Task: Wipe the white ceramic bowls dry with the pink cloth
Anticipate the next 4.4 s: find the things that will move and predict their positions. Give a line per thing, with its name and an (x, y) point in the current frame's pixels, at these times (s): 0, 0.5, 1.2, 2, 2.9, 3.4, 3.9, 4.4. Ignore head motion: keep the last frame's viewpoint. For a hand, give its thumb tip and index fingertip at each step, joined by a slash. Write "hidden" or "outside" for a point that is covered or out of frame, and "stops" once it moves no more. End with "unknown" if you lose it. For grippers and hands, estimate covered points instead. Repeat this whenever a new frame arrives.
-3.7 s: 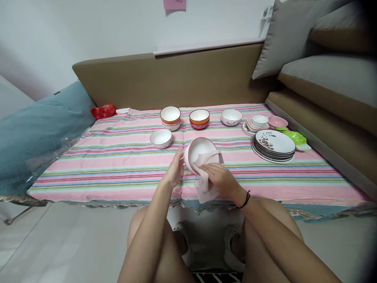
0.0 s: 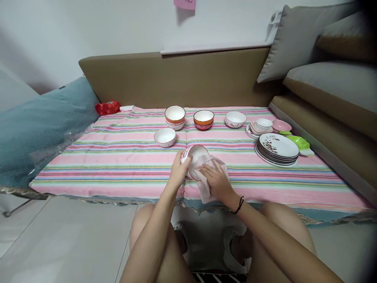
white ceramic bowl with thin red rim: (196, 160) (199, 161) (209, 156) (204, 161) (202, 159) (201, 159) (208, 158) (207, 156)
pale pink cloth: (210, 177) (209, 179) (209, 180) (209, 178) (205, 181) (203, 180) (204, 182) (200, 182)
left hand: (191, 156)/(190, 151) (194, 157)/(192, 152) (204, 158)/(203, 157) (200, 157)/(202, 151) (195, 157)/(195, 152) (196, 157)/(197, 157) (202, 158)/(201, 163) (201, 157)/(198, 157)
right hand: (207, 179)/(197, 171) (204, 184)/(193, 175) (209, 176)/(207, 179) (212, 176)/(203, 165) (208, 179)/(198, 173) (211, 176)/(201, 170) (211, 175)/(208, 178) (207, 180)/(200, 177)

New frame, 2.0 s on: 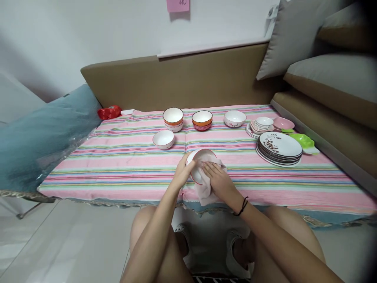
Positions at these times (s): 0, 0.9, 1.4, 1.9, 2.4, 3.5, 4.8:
pale pink cloth: (207, 180) (203, 184) (201, 182) (202, 185) (197, 185) (197, 184) (204, 187)
left hand: (196, 160)/(199, 153) (192, 159)/(192, 154) (193, 160)/(195, 159) (197, 161)/(198, 165) (197, 160)/(194, 159) (197, 159)/(195, 161) (196, 160)/(197, 164)
right hand: (210, 178)/(201, 167) (206, 182)/(196, 175) (209, 178)/(199, 172) (208, 178)/(206, 180) (204, 183)/(198, 180) (198, 182)/(194, 169) (206, 175)/(207, 179)

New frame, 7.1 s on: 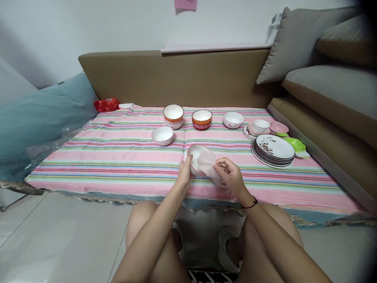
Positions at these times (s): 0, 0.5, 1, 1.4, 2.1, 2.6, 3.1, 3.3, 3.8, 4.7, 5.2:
white ceramic bowl with thin red rim: (200, 159) (203, 160) (209, 162) (212, 163) (207, 159) (208, 165) stops
pale pink cloth: (210, 167) (205, 170) (214, 171) (216, 172) (208, 169) (210, 174) (210, 176) (211, 176) (211, 177) stops
left hand: (191, 154)/(193, 159) (193, 155)/(194, 163) (198, 155)/(204, 164) (198, 154)/(208, 159) (200, 161)/(197, 161) (194, 155)/(197, 166) (191, 171)/(193, 173) (190, 167)/(192, 169) (188, 171)/(195, 173) (199, 165)/(195, 161) (200, 180)/(188, 158)
right hand: (214, 166)/(215, 167) (204, 177)/(199, 170) (200, 178)/(199, 170) (201, 178)/(197, 164) (203, 179)/(199, 172) (210, 181)/(205, 181) (210, 184)/(207, 184) (210, 183)/(207, 185) (209, 183)/(207, 184) (205, 186)/(202, 183) (217, 168)/(216, 162)

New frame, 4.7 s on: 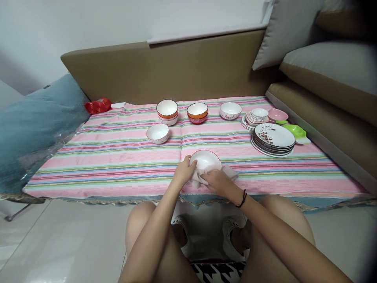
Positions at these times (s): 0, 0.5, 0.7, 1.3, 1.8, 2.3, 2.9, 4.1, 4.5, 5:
pale pink cloth: (210, 175) (211, 175) (212, 174) (215, 168) (209, 163) (212, 169) (208, 159) (205, 165) stops
left hand: (196, 162)/(193, 158) (199, 176)/(186, 155) (193, 178)/(184, 155) (185, 165)/(182, 151) (177, 153)/(176, 145) (191, 160)/(183, 155) (184, 158)/(187, 149) (190, 155)/(196, 150) (200, 161)/(196, 151) (199, 162)/(196, 152)
right hand: (205, 182)/(201, 178) (216, 163)/(214, 157) (223, 165)/(219, 159) (232, 153)/(228, 151) (238, 147)/(237, 143) (222, 157)/(223, 151) (225, 150)/(224, 137) (208, 153)/(208, 147) (209, 159)/(209, 150) (210, 161)/(209, 150)

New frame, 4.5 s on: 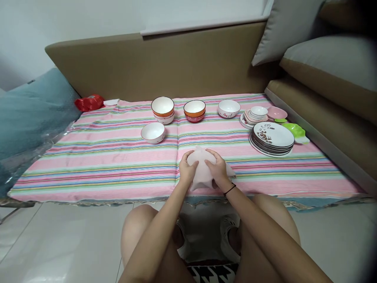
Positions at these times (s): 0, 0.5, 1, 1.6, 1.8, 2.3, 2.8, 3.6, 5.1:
left hand: (197, 162)/(193, 152) (197, 163)/(193, 152) (199, 160)/(194, 151) (205, 188)/(200, 151) stops
right hand: (207, 161)/(206, 150) (207, 162)/(206, 151) (208, 160)/(206, 150) (202, 185)/(206, 147) (201, 185)/(207, 145) (201, 184)/(207, 145) (201, 185)/(211, 145) (201, 185)/(208, 147) (203, 186)/(215, 148)

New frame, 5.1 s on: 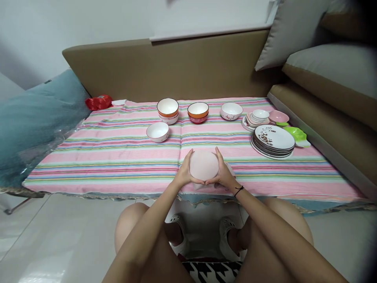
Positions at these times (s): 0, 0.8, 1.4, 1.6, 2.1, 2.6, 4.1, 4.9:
left hand: (204, 185)/(192, 149) (204, 184)/(194, 152) (205, 183)/(190, 152) (205, 182)/(195, 157) (205, 181)/(197, 166) (205, 182)/(196, 170) (204, 184)/(202, 171) (204, 183)/(203, 166)
right hand: (203, 183)/(217, 147) (203, 184)/(211, 150) (204, 181)/(210, 155) (204, 181)/(209, 158) (204, 181)/(212, 165) (204, 182)/(212, 169) (205, 183)/(205, 168) (204, 183)/(206, 167)

